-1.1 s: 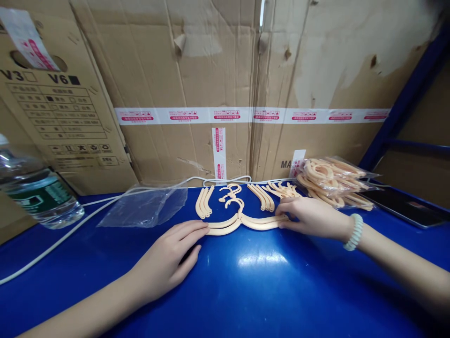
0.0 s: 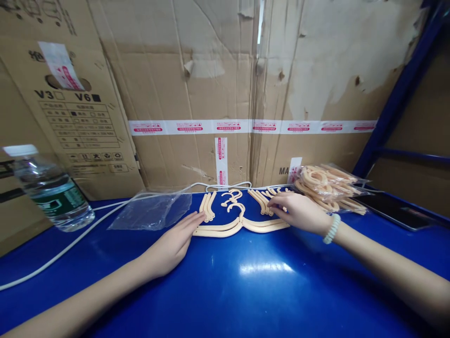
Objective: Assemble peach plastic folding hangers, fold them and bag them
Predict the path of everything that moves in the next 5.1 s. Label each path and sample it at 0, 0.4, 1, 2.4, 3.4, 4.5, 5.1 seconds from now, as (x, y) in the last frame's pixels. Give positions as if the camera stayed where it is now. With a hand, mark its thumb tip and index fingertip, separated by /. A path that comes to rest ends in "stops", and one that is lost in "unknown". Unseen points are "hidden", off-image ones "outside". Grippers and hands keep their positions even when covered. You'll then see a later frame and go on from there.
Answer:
peach hanger arm: (202, 205) (200, 207) (192, 213) (210, 242) (209, 259) (214, 241) (213, 233)
peach hanger hook: (235, 193) (233, 194) (235, 192) (253, 223) (249, 231) (252, 236) (242, 226)
left hand: (192, 230)/(208, 217) (190, 229)/(206, 219) (193, 227)/(200, 228) (240, 260)/(229, 256) (244, 260)/(238, 264) (247, 258)/(233, 246) (243, 247)/(229, 239)
right hand: (274, 208)/(270, 211) (240, 198)/(238, 196) (236, 192)/(236, 188) (247, 247)/(251, 236) (247, 249)/(249, 252) (244, 248)/(249, 253) (262, 210)/(258, 212)

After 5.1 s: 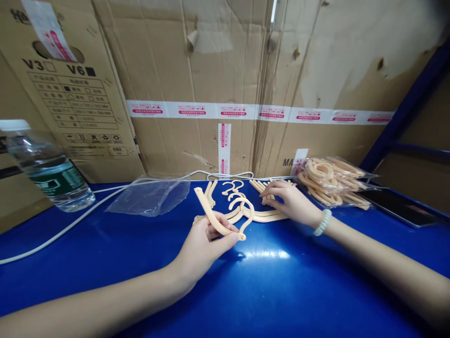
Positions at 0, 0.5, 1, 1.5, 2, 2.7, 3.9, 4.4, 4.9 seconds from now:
peach hanger arm: (213, 219) (210, 215) (207, 215) (208, 226) (215, 223) (216, 217) (218, 231) (222, 228) (220, 223)
peach hanger arm: (262, 190) (264, 190) (244, 209) (262, 198) (264, 211) (265, 214) (266, 227) (264, 225) (261, 222)
peach hanger hook: (244, 213) (260, 231) (220, 216) hidden hidden (231, 217) (242, 206) (244, 205) (242, 201)
left hand: (243, 235)/(229, 226) (240, 232)/(226, 224) (239, 231)/(223, 223) (243, 238)/(228, 227) (247, 244)/(229, 230) (248, 244)/(235, 224) (211, 233)/(208, 234) (217, 232)/(226, 223) (214, 224)/(225, 220)
right hand: (263, 200)/(259, 202) (264, 190)/(258, 191) (263, 206)/(259, 204) (252, 225)/(254, 216) (248, 236)/(247, 232) (243, 245)/(250, 240) (279, 226)/(284, 225) (277, 223)/(274, 213) (273, 222)/(269, 212)

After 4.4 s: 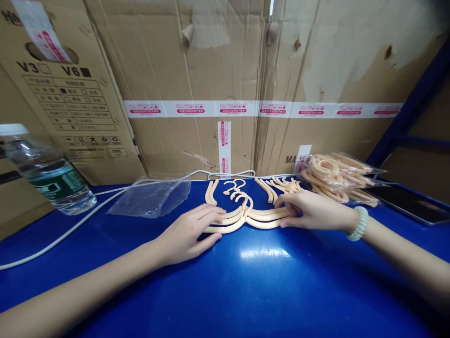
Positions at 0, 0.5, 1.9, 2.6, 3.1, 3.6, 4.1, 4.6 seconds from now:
peach hanger arm: (207, 192) (207, 192) (207, 192) (207, 192) (207, 192) (207, 192) (200, 192) (198, 179)
peach hanger hook: (240, 183) (240, 183) (240, 183) (240, 183) (240, 183) (238, 183) (240, 181) (264, 186)
left hand: (218, 233)/(228, 224) (215, 225)/(226, 221) (187, 215)/(210, 198) (186, 208)/(207, 196) (192, 205)/(210, 199) (189, 204)/(211, 199) (194, 202)/(209, 204) (201, 193)/(210, 197)
right hand: (280, 223)/(277, 212) (276, 221)/(272, 211) (282, 207)/(281, 206) (287, 204)/(283, 206) (275, 196)/(269, 197) (243, 189)/(241, 184) (239, 184)/(238, 179) (265, 183)/(264, 187)

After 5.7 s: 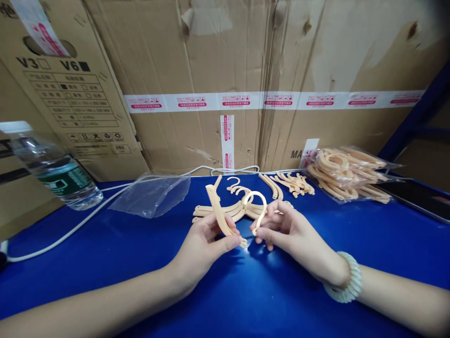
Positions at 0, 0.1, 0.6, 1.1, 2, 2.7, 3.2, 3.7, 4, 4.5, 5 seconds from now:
peach hanger arm: (220, 218) (221, 218) (213, 231) (217, 244) (232, 219) (222, 212) (218, 213) (216, 211) (217, 211) (216, 211) (216, 221)
peach hanger arm: (271, 185) (271, 185) (271, 185) (271, 185) (271, 185) (271, 185) (263, 181) (256, 194) (254, 206) (269, 207) (270, 213)
peach hanger hook: (258, 207) (262, 209) (261, 211) (259, 216) (259, 222) (244, 207) (240, 205) (235, 208) (235, 207) (236, 210) (241, 214)
left hand: (243, 238)/(233, 229) (244, 240)/(233, 230) (242, 240)/(229, 244) (247, 249)/(236, 258) (254, 255)/(249, 240) (251, 238)/(244, 231) (248, 236)/(241, 230) (247, 239)/(240, 228) (247, 237)/(240, 228) (246, 239)/(240, 230) (250, 248)/(248, 243)
right hand: (254, 232)/(266, 218) (253, 233)/(263, 215) (253, 232)/(248, 234) (252, 236)/(254, 238) (246, 246)/(250, 246) (273, 196)/(269, 198) (283, 177)/(275, 177) (267, 207)/(267, 184) (266, 214)/(264, 191) (258, 233)/(252, 211) (254, 238)/(254, 225)

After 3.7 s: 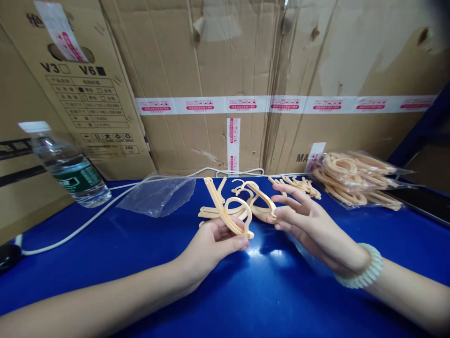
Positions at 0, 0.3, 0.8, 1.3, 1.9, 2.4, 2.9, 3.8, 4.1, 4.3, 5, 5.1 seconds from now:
peach hanger arm: (223, 212) (224, 212) (223, 213) (223, 222) (229, 218) (216, 200) (227, 236) (228, 225) (228, 225) (228, 226) (223, 227) (223, 227)
peach hanger arm: (263, 196) (260, 208) (277, 210) (278, 216) (278, 216) (278, 207) (277, 236) (272, 225) (273, 223) (273, 224) (277, 224) (277, 224)
peach hanger hook: (243, 209) (243, 208) (243, 212) (248, 216) (255, 221) (247, 181) (253, 213) (255, 200) stops
left hand: (253, 241)/(246, 230) (253, 239)/(246, 230) (252, 241)/(246, 232) (257, 251)/(255, 245) (257, 250)/(254, 245) (225, 201)/(219, 199) (215, 230)/(208, 230) (219, 222)/(210, 230) (218, 223)/(210, 232) (220, 223)/(213, 231) (235, 252)/(232, 257) (248, 282)/(242, 295)
right hand: (274, 209)/(274, 187) (273, 217)/(270, 194) (265, 235)/(259, 213) (261, 241)/(261, 228) (259, 246)/(261, 239) (283, 214)/(284, 208) (290, 235)/(292, 231) (287, 224)/(289, 222) (293, 218)/(292, 216) (297, 216)/(297, 218) (284, 258)/(280, 260) (282, 267)/(278, 268)

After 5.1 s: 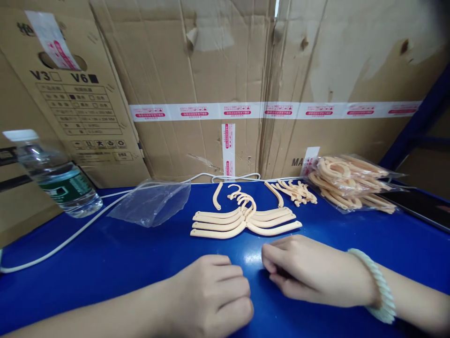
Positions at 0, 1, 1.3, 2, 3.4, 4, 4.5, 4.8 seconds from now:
peach hanger arm: (215, 195) (215, 195) (215, 195) (215, 195) (216, 195) (214, 181) (225, 233) (221, 232)
peach hanger hook: (235, 190) (235, 190) (235, 190) (235, 190) (235, 190) (232, 173) (265, 235) (263, 237)
left hand: (245, 296)/(238, 311) (229, 285)/(234, 294) (238, 283)/(226, 297) (236, 284)/(237, 294) (221, 185)/(217, 181) (222, 181)/(219, 176) (241, 236)/(232, 230) (242, 253)/(231, 237)
right hand: (279, 278)/(275, 280) (263, 274)/(267, 279) (261, 276)/(268, 282) (255, 270)/(260, 275) (234, 180)/(238, 178) (227, 168)/(229, 167) (266, 224)/(275, 229) (255, 243)/(262, 240)

